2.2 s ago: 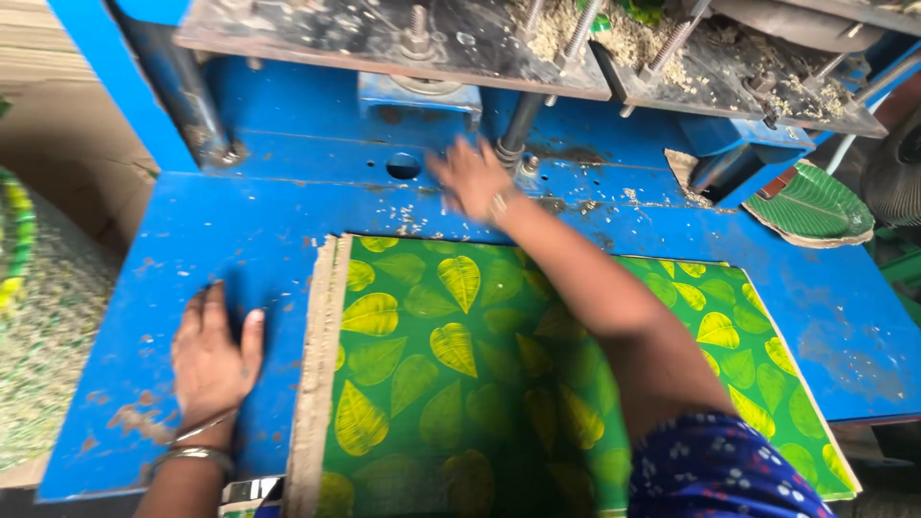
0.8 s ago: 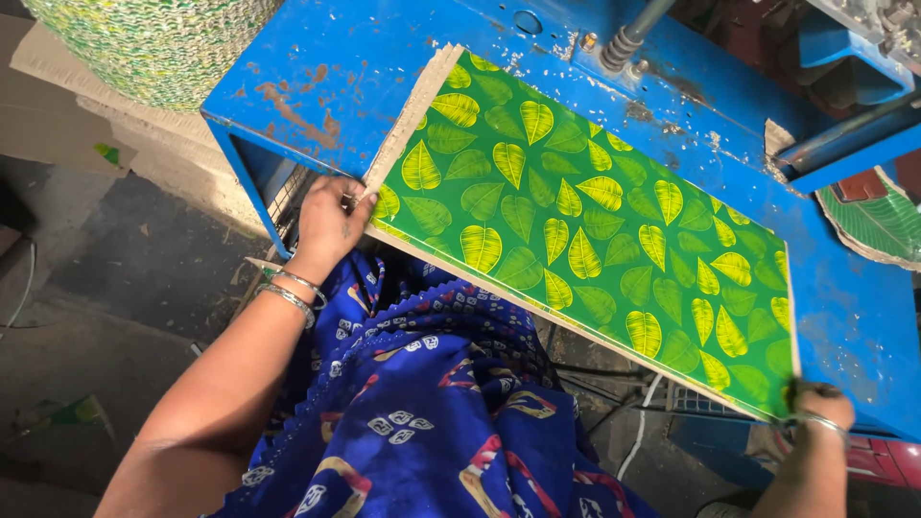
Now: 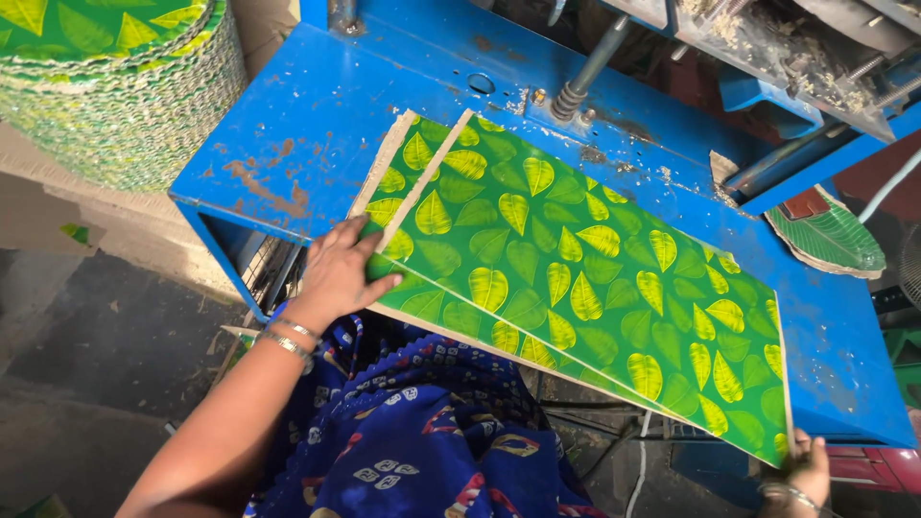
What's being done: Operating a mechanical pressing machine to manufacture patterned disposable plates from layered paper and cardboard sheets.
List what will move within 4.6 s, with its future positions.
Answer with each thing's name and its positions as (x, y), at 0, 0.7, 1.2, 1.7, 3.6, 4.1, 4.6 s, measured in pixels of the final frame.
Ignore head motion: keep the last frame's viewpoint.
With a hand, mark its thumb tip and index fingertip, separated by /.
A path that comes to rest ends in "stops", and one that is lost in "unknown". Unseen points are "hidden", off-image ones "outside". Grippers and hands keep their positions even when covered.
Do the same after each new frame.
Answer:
green leaf-patterned cardboard sheet: (602, 281) (579, 266) (610, 291) (617, 303) (635, 275) stops
green leaf-patterned paper plate: hidden hidden hidden hidden hidden (489, 110) (369, 95)
green leaf-patterned paper plate: hidden hidden hidden hidden (794, 45) (507, 251) (386, 155)
left hand: (397, 280)/(379, 231) (384, 239)/(359, 231) (400, 277)/(379, 237) (411, 250)/(393, 199) unknown
right hand: (821, 440)/(794, 428) (777, 426)/(775, 420) (808, 472)/(807, 463) (882, 498)/(880, 497) (871, 105)/(860, 104) (611, 227)/(608, 218) (571, 234)/(569, 225)

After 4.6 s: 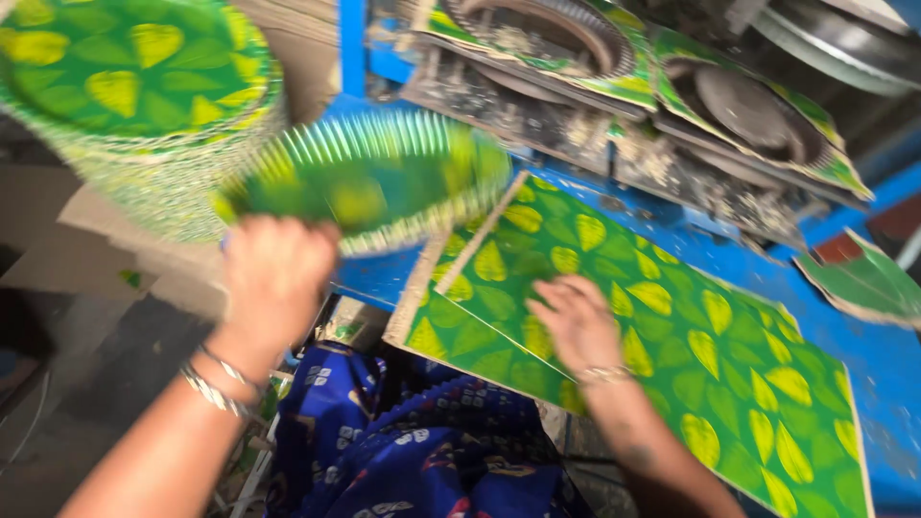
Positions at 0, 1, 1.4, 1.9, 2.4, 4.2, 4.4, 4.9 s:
green leaf-patterned cardboard sheet: (655, 345) (655, 345) (655, 345) (655, 345) (655, 345) (635, 176) (620, 104) (602, 71)
green leaf-patterned paper plate: (367, 184) (184, 68) stops
cardboard offcut with round cutouts: (648, 89) (648, 89) (620, 80) (587, 83) (297, 181) (396, 198) stops
left hand: (320, 247)/(321, 240) (346, 129)/(326, 84) (574, 133)/(584, 81) (458, 169)/(461, 155) (218, 221)/(224, 209) (363, 137)/(343, 97) (367, 80)/(345, 47) (399, 33)/(371, 2)
right hand: (568, 292)/(565, 284) (668, 191)/(696, 171) (653, 154)/(685, 126) (597, 233)/(581, 221) (357, 212)/(343, 206) outside outside (849, 198)/(849, 198)

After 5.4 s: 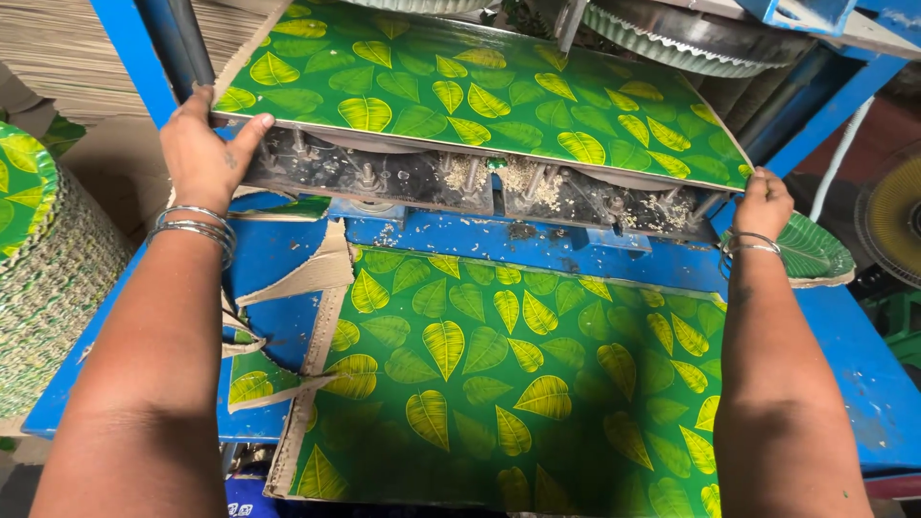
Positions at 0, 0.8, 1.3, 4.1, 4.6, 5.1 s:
green leaf-patterned cardboard sheet: (482, 94) (485, 91) (487, 86) (477, 74) hidden hidden
cardboard offcut with round cutouts: (288, 295) (288, 295) (288, 295) (288, 295) (288, 295) (284, 212)
right hand: (761, 169)/(755, 165) (762, 163)/(752, 166) (765, 163)/(752, 161) (780, 123)/(770, 121) (576, 263)/(603, 227) (299, 355)/(268, 298)

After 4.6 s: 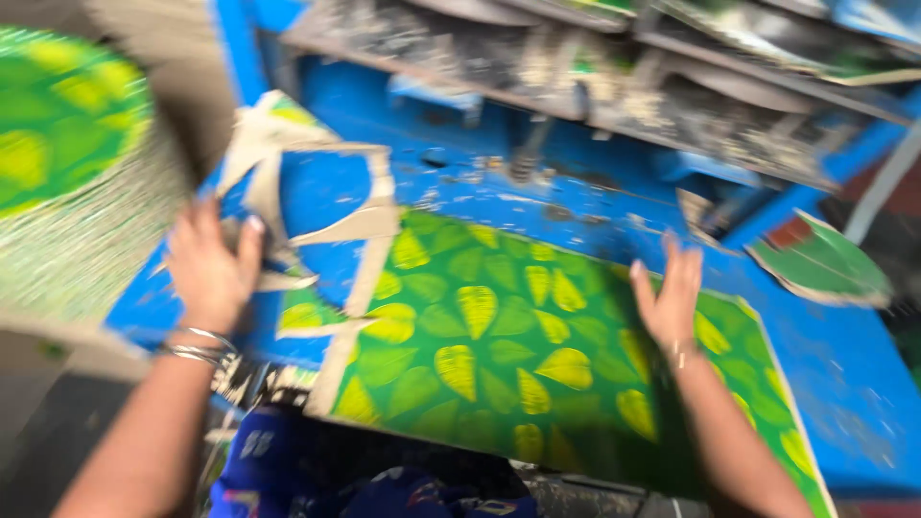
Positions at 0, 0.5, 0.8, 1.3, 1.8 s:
cardboard offcut with round cutouts: (309, 209) (355, 168) (365, 157) hidden hidden
left hand: (259, 222)/(208, 193) (304, 234)/(292, 212) (274, 212)/(255, 189) (286, 211)/(266, 188) (289, 241)/(275, 222)
right hand: (639, 266)/(673, 235) (363, 306)/(345, 248) (322, 287)/(309, 258) (445, 179)/(444, 164) (657, 431)/(676, 398)

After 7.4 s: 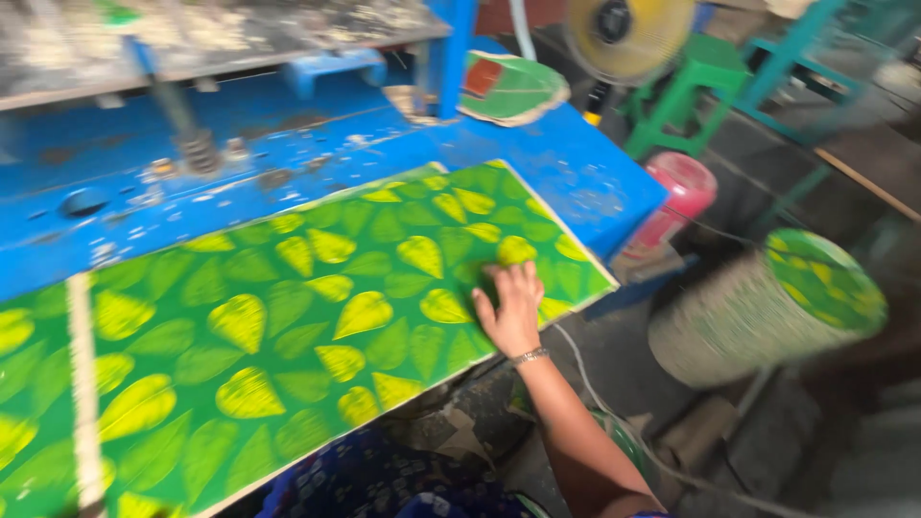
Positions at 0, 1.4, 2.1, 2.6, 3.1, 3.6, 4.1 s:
green leaf-patterned cardboard sheet: (345, 317) (317, 312) stops
green leaf-patterned paper plate: hidden outside outside (105, 341) (102, 392) outside outside
green leaf-patterned paper plate: hidden outside outside (96, 142) (78, 461) outside outside
small green cardboard scrap: hidden hidden hidden (27, 44) outside outside (25, 400)
left hand: (128, 503)/(94, 480) outside outside outside outside unknown
right hand: (480, 291)/(491, 267) outside (406, 0)/outside (338, 285)/(318, 286) (195, 438)/(191, 451) (81, 334)/(70, 214) (52, 374)/(56, 366)

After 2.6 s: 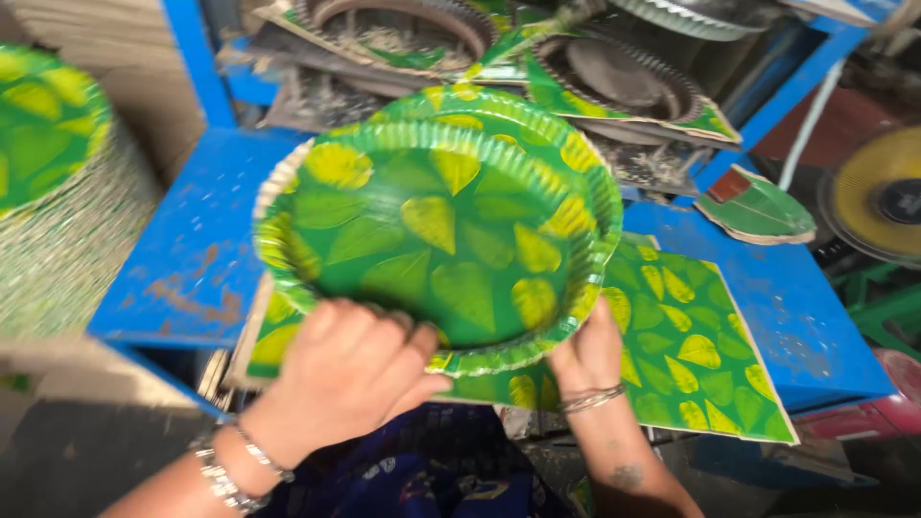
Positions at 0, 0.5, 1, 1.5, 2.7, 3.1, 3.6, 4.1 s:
green leaf-patterned paper plate: (432, 242) (384, 273) (205, 189) outside hidden hidden outside outside
green leaf-patterned paper plate: (497, 118) (407, 306) (175, 200) outside hidden hidden hidden hidden
cardboard offcut with round cutouts: (518, 65) (518, 65) (518, 65) (518, 65) (523, 59) (505, 79) (253, 214) (282, 216)
small green cardboard scrap: (507, 50) (349, 187) (346, 226) (344, 253) (585, 201) (588, 249) hidden hidden
left hand: (425, 370)/(410, 339) (373, 340)/(368, 322) (79, 306)/outside outside (470, 106)/(469, 57) (419, 130)/(427, 110) (168, 247)/(149, 219) (280, 244)/(272, 212)
right hand: (583, 282)/(571, 276) (462, 333)/(460, 340) (397, 229)/(435, 153) (367, 245)/(367, 242) (575, 122)/(583, 103) (551, 193)/(547, 192) (313, 187)/(309, 175) (413, 227)/(402, 199)

